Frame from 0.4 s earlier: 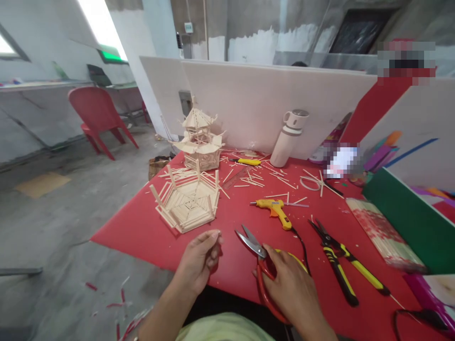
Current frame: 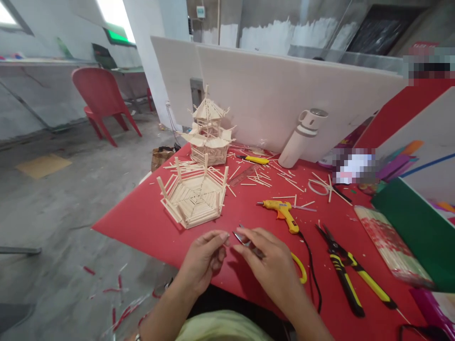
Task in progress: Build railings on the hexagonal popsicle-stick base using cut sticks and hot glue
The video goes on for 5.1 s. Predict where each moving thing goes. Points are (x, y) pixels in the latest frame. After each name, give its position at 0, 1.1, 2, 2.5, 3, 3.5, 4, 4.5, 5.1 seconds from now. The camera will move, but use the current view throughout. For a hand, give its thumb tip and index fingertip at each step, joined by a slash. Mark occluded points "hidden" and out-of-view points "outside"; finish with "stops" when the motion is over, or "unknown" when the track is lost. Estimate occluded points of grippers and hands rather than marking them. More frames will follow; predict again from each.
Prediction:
short cut wooden stick: (228, 238) (208, 217) stops
left hand: (228, 234)/(227, 243) (210, 232)/(217, 232) stops
right hand: (242, 245)/(237, 233) (215, 216)/(214, 220) (219, 214)/(219, 216) stops

